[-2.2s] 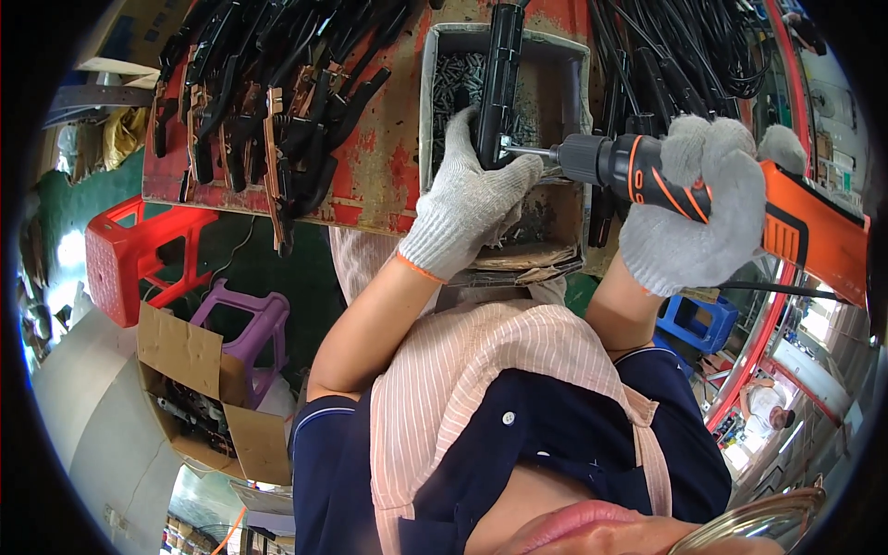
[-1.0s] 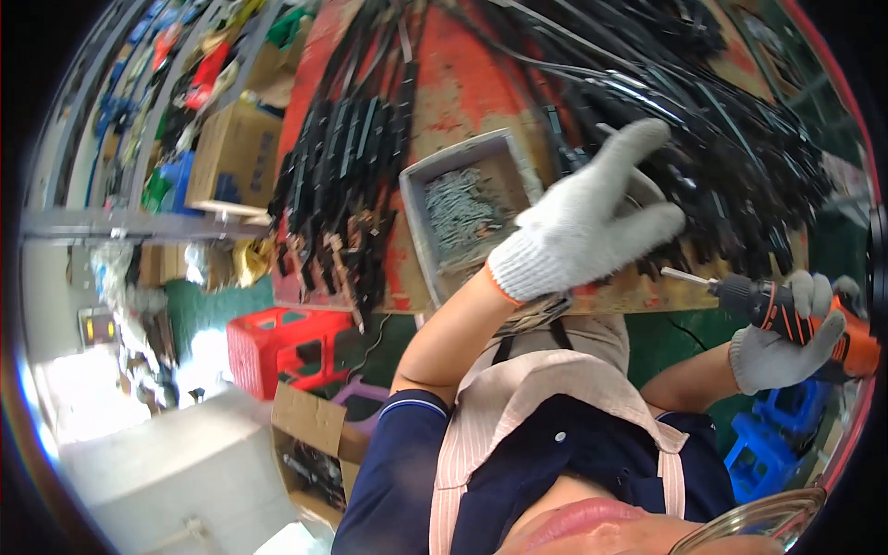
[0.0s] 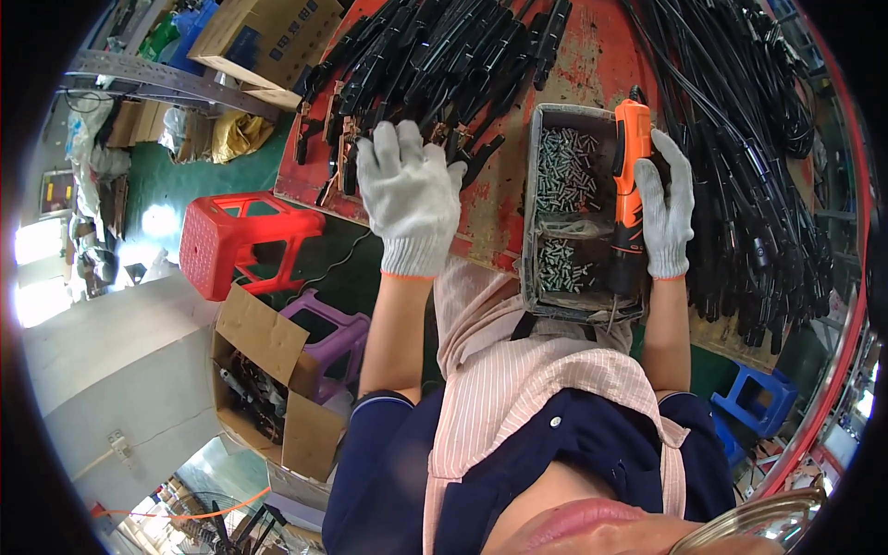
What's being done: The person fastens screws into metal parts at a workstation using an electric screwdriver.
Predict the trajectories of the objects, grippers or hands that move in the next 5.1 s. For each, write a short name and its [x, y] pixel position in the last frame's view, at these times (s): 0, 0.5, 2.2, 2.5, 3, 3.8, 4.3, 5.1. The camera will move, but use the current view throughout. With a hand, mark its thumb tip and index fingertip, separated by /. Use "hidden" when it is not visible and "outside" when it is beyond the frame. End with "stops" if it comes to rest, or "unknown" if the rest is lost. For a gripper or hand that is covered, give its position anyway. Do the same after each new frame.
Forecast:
orange and black electric screwdriver: [630, 194] [635, 199] [654, 249] [654, 249] [654, 249] [654, 249] [652, 179] [735, 274]
black-handled welding clamp with cable: [547, 53] [547, 53] [542, 33] [570, 75] [562, 110] [580, 97] [555, 144] [565, 153]
left hand: [454, 166]/[430, 155] [453, 163]/[437, 139] [529, 86]/[494, 52] [553, 75]/[533, 60] [542, 65]/[530, 39] [570, 75]/[565, 44] [579, 209]/[579, 184] [593, 176]/[584, 194]
right hand: [639, 164]/[658, 137] [635, 165]/[654, 139] [541, 22]/[530, 21] outside/[565, 18] [550, 12]/[535, 21] outside/[586, 7] [602, 207]/[644, 153] [792, 276]/[812, 225]

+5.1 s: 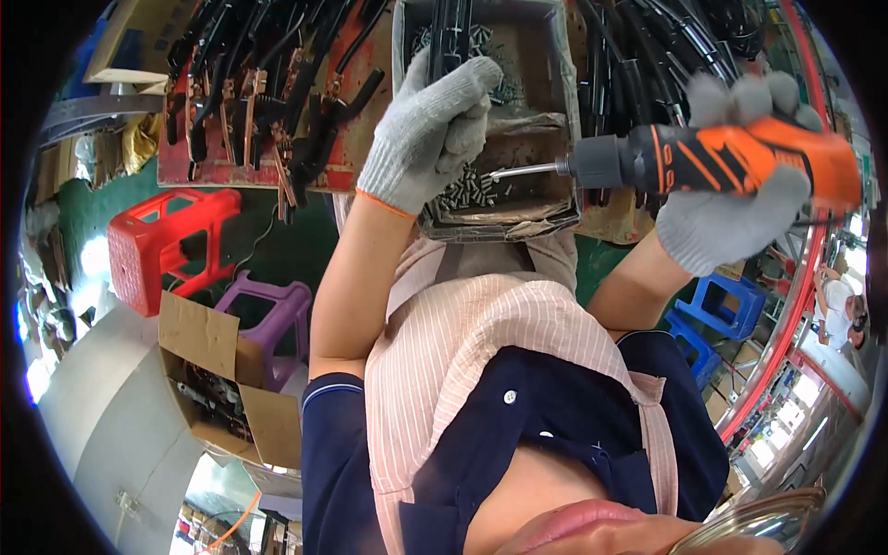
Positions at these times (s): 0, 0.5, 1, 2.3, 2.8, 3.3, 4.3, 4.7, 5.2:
orange and black electric screwdriver: [701, 160] [680, 180] [732, 177] [731, 185] [795, 225] [799, 214] [774, 191] [793, 197] [708, 122]
black-handled welding clamp with cable: [448, 42] [465, 66] [431, 68] [468, 37] [434, 37] [440, 36] [439, 40] [433, 37] [468, 43]
left hand: [484, 58]/[478, 83] [511, 85]/[503, 88] [461, 99]/[460, 72] [433, 44]/[486, 95] [413, 52]/[413, 45] [410, 43]/[410, 30] [408, 46]/[418, 36] [401, 50]/[410, 36] [410, 46]/[493, 93]
right hand: [782, 164]/[796, 106] [687, 164]/[753, 120] [696, 151]/[717, 131] [775, 170]/[781, 161] [741, 146]/[754, 144] [731, 124]/[745, 123] [718, 126]/[752, 124] [739, 132]/[751, 127] [787, 122]/[787, 106]

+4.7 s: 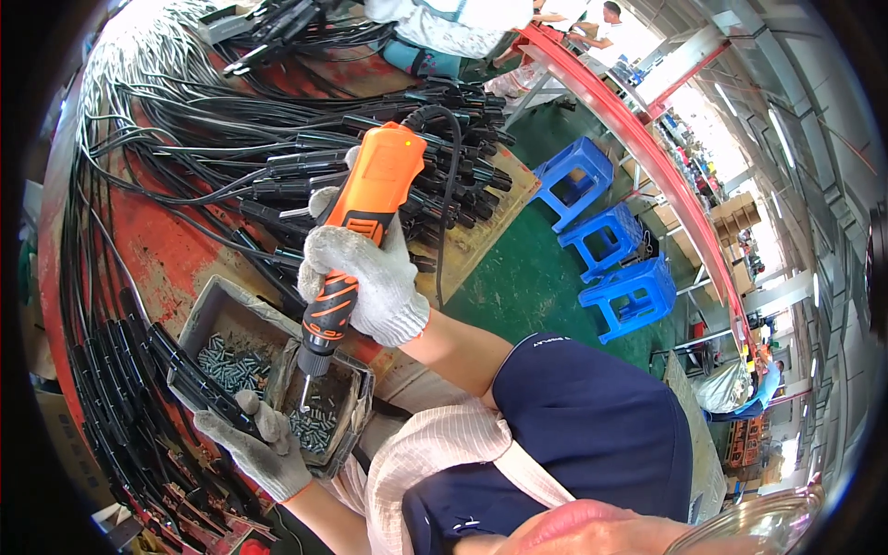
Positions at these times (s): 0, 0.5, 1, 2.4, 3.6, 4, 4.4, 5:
orange and black electric screwdriver: [358, 236] [318, 245] [309, 269] [320, 265] [294, 247] [285, 261] [247, 294] [227, 304]
black-handled welding clamp with cable: [201, 383] [207, 386] [205, 386] [209, 395] [203, 366] [204, 365] [213, 357] [217, 353]
left hand: [199, 418]/[196, 389] [199, 408]/[253, 378] [198, 406]/[257, 379] [205, 403]/[262, 395] [263, 378]/[238, 365] [264, 375]/[235, 366] [271, 367]/[238, 365] [275, 366]/[246, 362]
right hand: [320, 232]/[340, 187] [323, 166]/[315, 151] [307, 203]/[302, 176] [356, 222]/[280, 208] [291, 174]/[285, 159] [287, 195]/[262, 186] [246, 244]/[186, 215] [250, 258]/[172, 280]

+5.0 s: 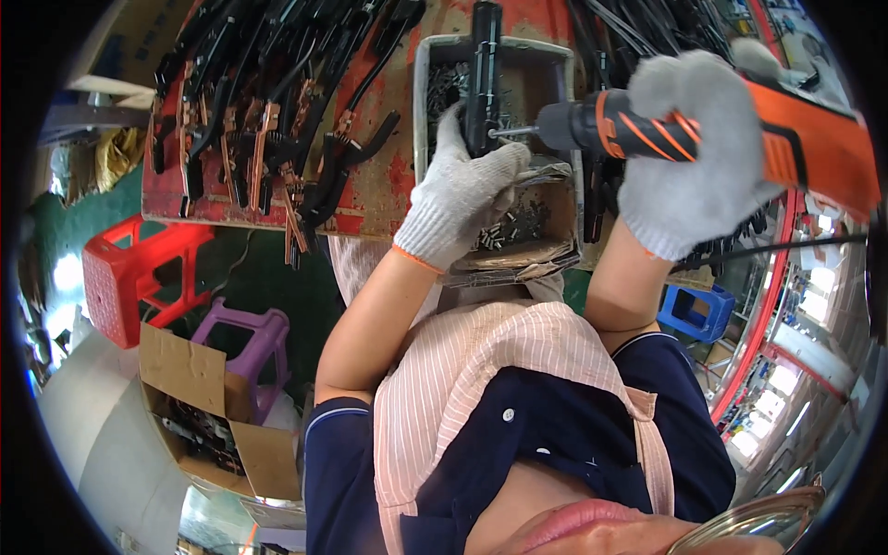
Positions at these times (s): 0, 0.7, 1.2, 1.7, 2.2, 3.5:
orange and black electric screwdriver: [708, 136] [738, 313] [726, 313] [723, 295] [774, 280] [710, 278]
black-handled welding clamp with cable: [483, 83] [685, 71] [641, 72] [606, 57] [627, 79] hidden
left hand: [517, 155]/[468, 116] [645, 97]/[636, 96] [635, 93]/[595, 53] [595, 62]/[561, 47] [572, 123]/[562, 77] [438, 223]/[437, 184]
right hand: [777, 179]/[694, 57] [731, 295]/[760, 289] [732, 300]/[747, 298] [727, 283]/[744, 275] [794, 278]/[795, 259] [734, 277]/[749, 247]

